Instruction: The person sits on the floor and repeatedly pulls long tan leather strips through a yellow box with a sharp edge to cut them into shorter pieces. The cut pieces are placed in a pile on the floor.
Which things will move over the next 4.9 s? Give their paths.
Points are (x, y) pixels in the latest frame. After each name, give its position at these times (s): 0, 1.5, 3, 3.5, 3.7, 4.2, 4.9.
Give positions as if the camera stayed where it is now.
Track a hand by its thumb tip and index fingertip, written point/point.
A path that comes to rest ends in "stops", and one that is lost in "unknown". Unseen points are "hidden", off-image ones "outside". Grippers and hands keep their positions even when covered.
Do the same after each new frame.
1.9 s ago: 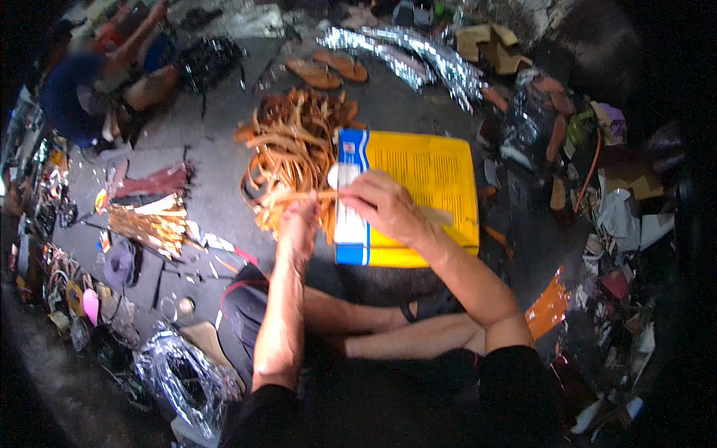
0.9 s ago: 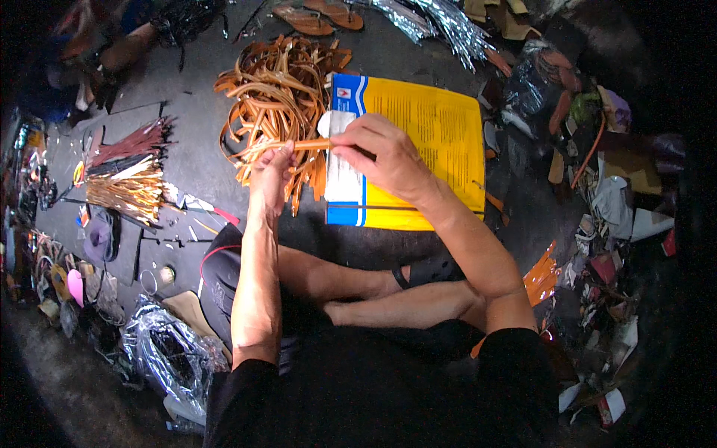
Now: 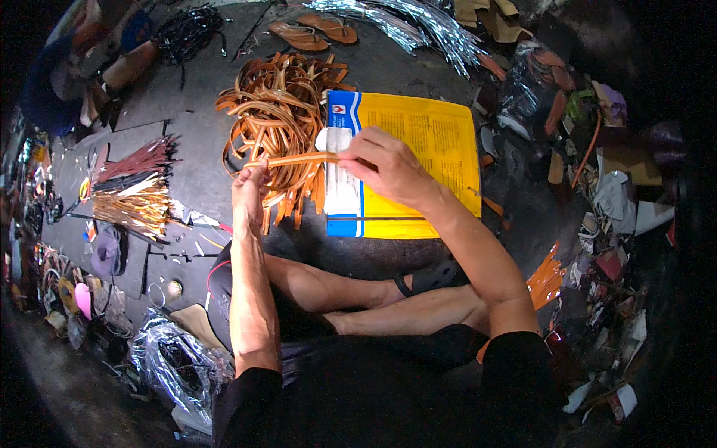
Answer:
tan leather strip: hidden (509, 223) (435, 168) (438, 172) (439, 173) (427, 173) (432, 172)
left hand: (263, 162)/(266, 168) (506, 286)/(514, 241) (317, 152)/(318, 144) (323, 154)/(321, 157) (324, 153)/(320, 156) (320, 149)/(324, 158) (309, 155)/(313, 158)
right hand: (346, 166)/(353, 162) (500, 277)/(491, 267) (338, 159)/(339, 143) (351, 155)/(347, 147) (353, 154)/(347, 146) (340, 169)/(343, 158) (349, 167)/(343, 152)

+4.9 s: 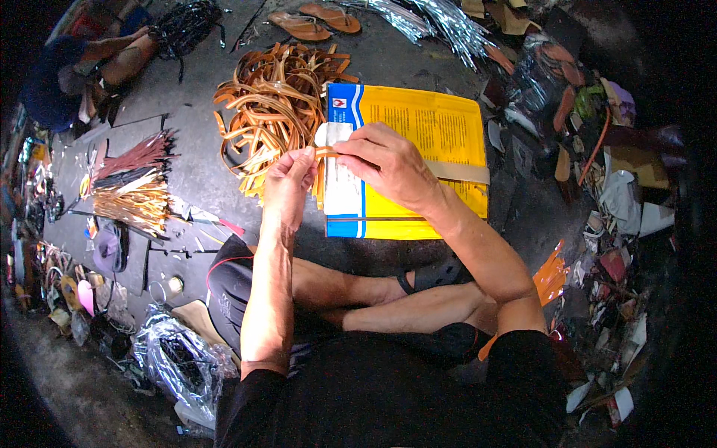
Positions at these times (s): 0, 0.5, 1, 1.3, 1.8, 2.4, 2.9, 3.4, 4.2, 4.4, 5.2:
tan leather strip: (437, 169) (430, 168) (321, 152) (314, 151) (295, 153) (289, 153) (278, 155) (263, 144) hidden hidden hidden
tan leather strip: hidden hidden hidden hidden hidden hidden hidden hidden (451, 175) (450, 169) (446, 190)
left hand: (308, 151)/(312, 153) (268, 160)/(276, 160) (301, 150)/(303, 157) (278, 153)/(277, 160) (310, 150)/(313, 157) (278, 154)/(278, 158) (262, 156)/(264, 157) (221, 148)/(229, 144) (270, 160)/(271, 145) (304, 162)/(304, 143) (336, 195)/(330, 201)
right hand: (350, 164)/(343, 149) (340, 161)/(339, 152) (342, 162)/(346, 153) (343, 161)/(346, 152) (342, 160)/(344, 152) (351, 161)/(355, 155) (351, 159)/(356, 154) (361, 175)/(350, 156) (468, 217)/(472, 211) (456, 195)/(457, 189) (534, 189)/(533, 189)

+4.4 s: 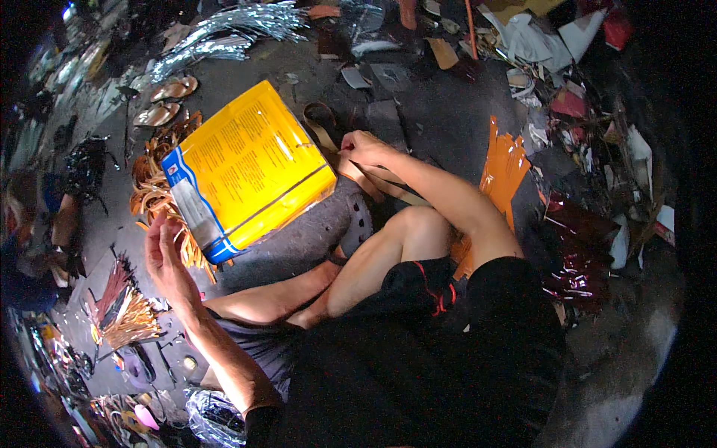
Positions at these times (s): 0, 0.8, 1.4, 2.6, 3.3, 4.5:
tan leather strip: (324, 138) (256, 176) (262, 157) (258, 167) (268, 163) (188, 213)
left hand: (164, 229)/(165, 215) (190, 237)/(196, 241) (186, 210)/(188, 211) (186, 215)/(192, 214) (175, 236)/(181, 232) (174, 225)/(188, 222)
right hand: (344, 154)/(345, 148) (346, 105)/(352, 104) (190, 205)/(188, 199) (199, 211)/(194, 206) stops

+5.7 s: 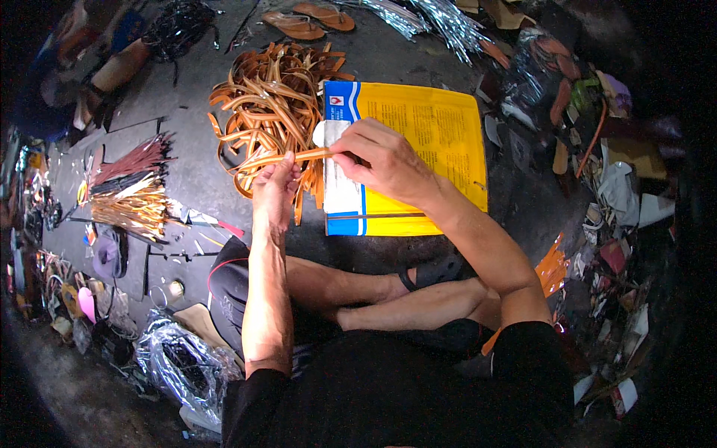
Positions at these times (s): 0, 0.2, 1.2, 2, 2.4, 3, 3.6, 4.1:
tan leather strip: hidden hidden (472, 222) (486, 247) (507, 213) (446, 163) (443, 169) (431, 166)
left hand: (287, 155)/(291, 162) (282, 156)/(285, 164) (249, 158)/(248, 140) (558, 255)/(560, 233) (447, 273)/(442, 275) (343, 172)/(344, 179) (321, 155)/(318, 156) (319, 147)/(322, 154)
right hand: (347, 159)/(349, 154) (344, 160)/(346, 153) (492, 235)/(495, 233) (591, 244)/(585, 228) (613, 198)/(608, 190) (559, 183)/(561, 180) (348, 154)/(345, 143) (344, 167)/(342, 158)

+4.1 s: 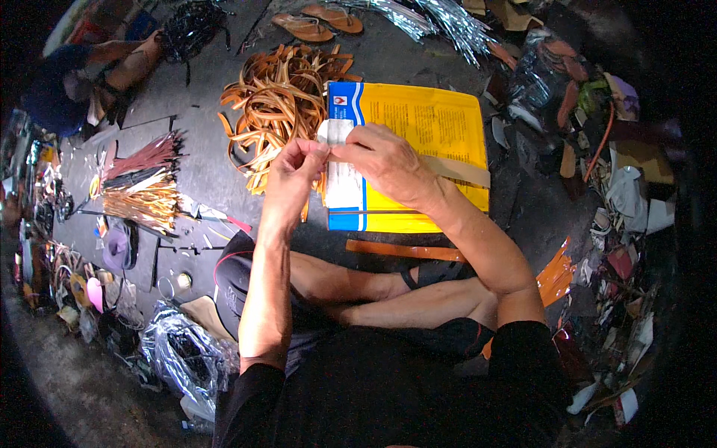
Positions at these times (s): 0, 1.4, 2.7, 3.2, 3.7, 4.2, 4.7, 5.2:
tan leather strip: (435, 166) (439, 173) (326, 148) (306, 152) (291, 157) (278, 160) stops
left hand: (323, 146)/(326, 152) (288, 155)/(294, 157) (296, 146)/(311, 154) (276, 151)/(287, 155) (298, 151)/(303, 160) (284, 155)/(286, 164) (268, 157)/(273, 163) (259, 159)/(265, 164)

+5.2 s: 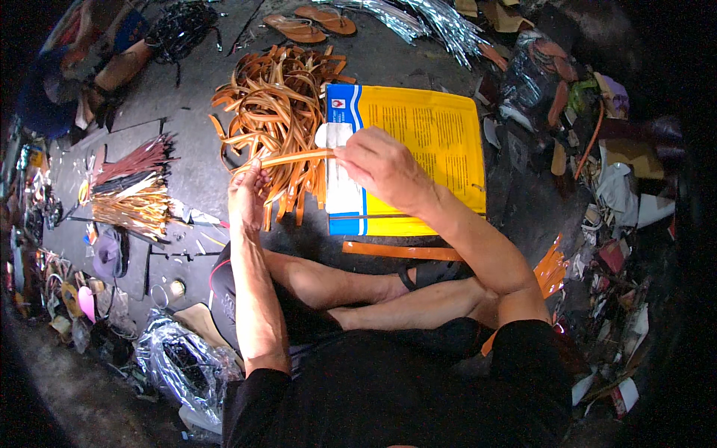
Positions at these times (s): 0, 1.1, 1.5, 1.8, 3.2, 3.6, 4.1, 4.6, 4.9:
tan leather strip: (406, 252) (409, 287) (418, 254) (425, 252) (447, 175) (391, 164) (440, 174) (433, 171) (431, 173)
left hand: (253, 162)/(259, 167) (380, 257)/(384, 237) (391, 256)/(394, 252) (345, 254)/(349, 239) (322, 156)/(322, 157) stops
right hand: (347, 167)/(345, 157) (391, 263)/(394, 257) (423, 242)/(424, 232) (476, 259)/(475, 248) (348, 155)/(343, 147) (385, 121)/(378, 110) (348, 159)/(343, 151) (342, 165)/(345, 155) (343, 164)/(344, 156)

